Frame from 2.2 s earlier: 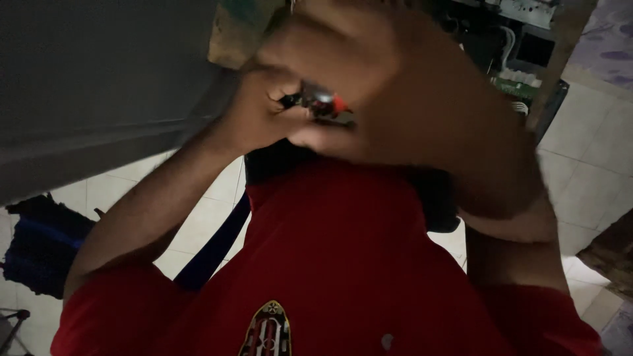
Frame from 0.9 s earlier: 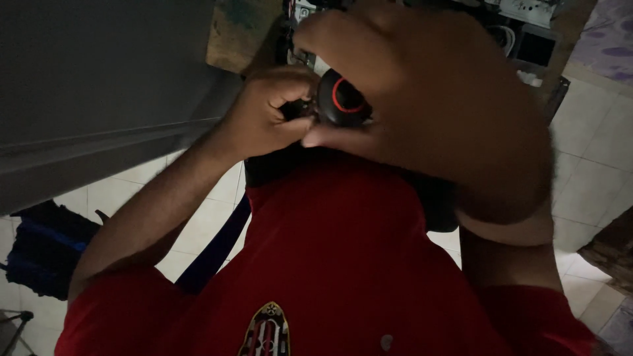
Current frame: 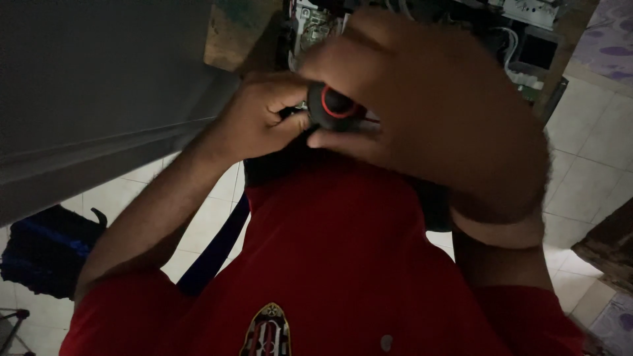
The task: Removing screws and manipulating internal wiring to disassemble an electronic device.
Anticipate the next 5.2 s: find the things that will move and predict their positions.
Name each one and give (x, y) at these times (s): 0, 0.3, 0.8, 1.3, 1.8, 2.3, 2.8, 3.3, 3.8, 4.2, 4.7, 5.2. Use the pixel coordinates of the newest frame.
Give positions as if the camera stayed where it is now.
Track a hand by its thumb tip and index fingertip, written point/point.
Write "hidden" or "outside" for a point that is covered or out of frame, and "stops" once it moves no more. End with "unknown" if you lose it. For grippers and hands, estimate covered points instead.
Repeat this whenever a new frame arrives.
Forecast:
black and red multi-bit screwdriver: (335, 103) (334, 111) (338, 101) (581, 110) (612, 65) (604, 39) outside (612, 39) (616, 43) outside outside (561, 95)
left hand: (309, 112)/(316, 112) (318, 104)/(302, 120) (305, 107)/(308, 122) (354, 65)/(362, 22) (258, 26)/(270, 25) (260, 29)/(273, 29) outside outside outside outside (536, 55)/(496, 103) (433, 76)/(478, 46)
right hand: (319, 148)/(313, 72) (314, 157)/(312, 64) (305, 144)/(334, 76) (506, 132)/(542, 71) (531, 52)/(546, 47) (530, 38)/(543, 30) (549, 47)/(621, 27) (534, 32)/(556, 30) (528, 42)/(589, 19) (554, 66)/(625, 42) outside (517, 126)/(529, 100)

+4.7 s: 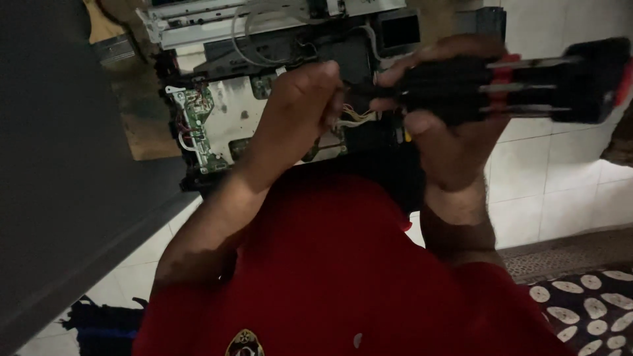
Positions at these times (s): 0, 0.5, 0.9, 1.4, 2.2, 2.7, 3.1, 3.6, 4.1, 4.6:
black and red multi-bit screwdriver: (494, 89) (411, 71) (371, 75) (365, 75) (411, 68) (501, 59) (469, 56) (425, 63) (296, 84) (331, 50)
small metal screw: hidden hidden hidden hidden hidden hidden hidden hidden (155, 115) (197, 114)
left hand: (335, 68)/(337, 113) (310, 93)/(336, 51) (321, 89)/(340, 56) (312, 83)/(331, 76) (265, 74)/(281, 50) (165, 106)/(163, 104) (207, 112)/(199, 105) (191, 116)/(178, 120) (159, 117)/(156, 112) (190, 124)/(196, 113)
right hand: (411, 121)/(435, 56) (387, 113)/(387, 86) (361, 117)/(358, 101) (356, 116)/(352, 76) (390, 107)/(382, 87) (498, 67)/(482, 37) (460, 75)/(449, 32) (400, 88)/(387, 44) (262, 116)/(245, 95) (333, 77)/(300, 61)

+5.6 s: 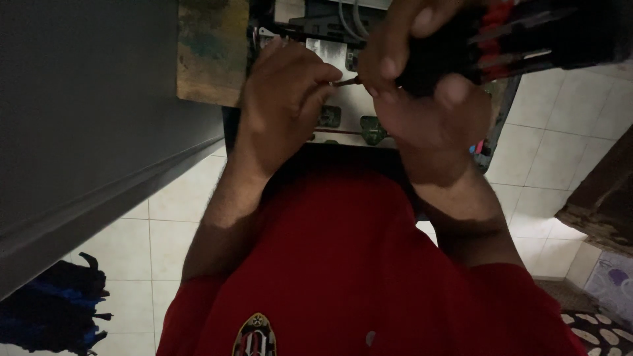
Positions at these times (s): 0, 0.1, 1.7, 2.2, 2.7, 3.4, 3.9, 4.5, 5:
black and red multi-bit screwdriver: (485, 47) (486, 44) (314, 10) (309, 8) (295, 6) (275, 4) (286, 2) (282, 8) (275, 5)
left hand: (331, 83)/(336, 79) (332, 84)/(338, 80) (273, 60)/(279, 29) (261, 62)/(261, 61) (280, 70)/(267, 76) (237, 61)/(247, 41) (273, 72)/(272, 44) (278, 59)/(274, 53) (269, 61)/(280, 53)
right hand: (447, 85)/(420, 37) (446, 84)/(419, 36) outside outside outside/(264, 7) (245, 9)/(245, 16) (255, 3)/(248, 18) outside/(268, 8) (253, 16)/(250, 30)

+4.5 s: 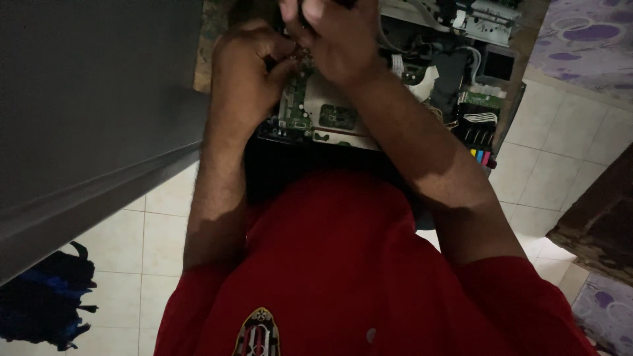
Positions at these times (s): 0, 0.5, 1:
right hand: outside/(300, 11) (290, 17)/(281, 30) (278, 13)/(274, 23)

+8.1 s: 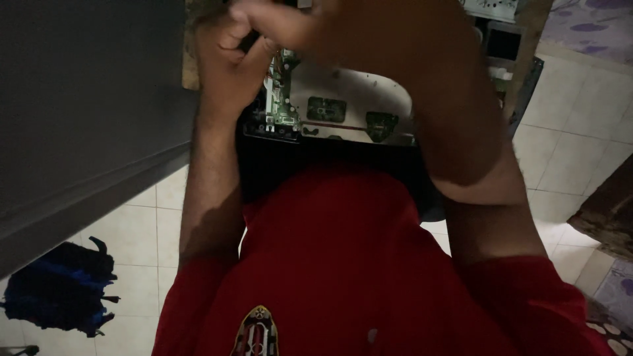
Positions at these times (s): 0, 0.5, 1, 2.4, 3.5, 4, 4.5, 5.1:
black and red multi-bit screwdriver: hidden (253, 31) (203, 2) outside (225, 18) (219, 16) (208, 20) (230, 37)
opened inkjet printer: (384, 51) (384, 51) (384, 51) (384, 51) (388, 60) (379, 59) (379, 68) (389, 65)
left hand: (283, 27)/(284, 29) (286, 26)/(280, 19) outside outside (239, 30)/outside (232, 37)/outside (217, 37)/(182, 3) (254, 46)/outside

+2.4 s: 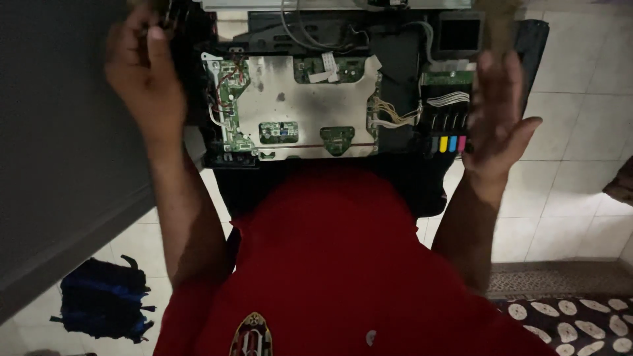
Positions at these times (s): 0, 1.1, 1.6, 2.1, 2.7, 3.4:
black and red multi-bit screwdriver: (176, 16) (163, 54) (164, 50) (153, 56) (172, 72) (172, 72)
left hand: (155, 32)/(152, 9) (176, 66)/(178, 26) (183, 67)/(140, 39) (165, 72)/(121, 47) (178, 86)/(186, 27) (183, 93)/(190, 46)
right hand: (537, 123)/(509, 56) (519, 126)/(471, 60) (463, 140)/(491, 101) (535, 52)/(489, 18) (530, 84)/(504, 16) (531, 85)/(499, 17)

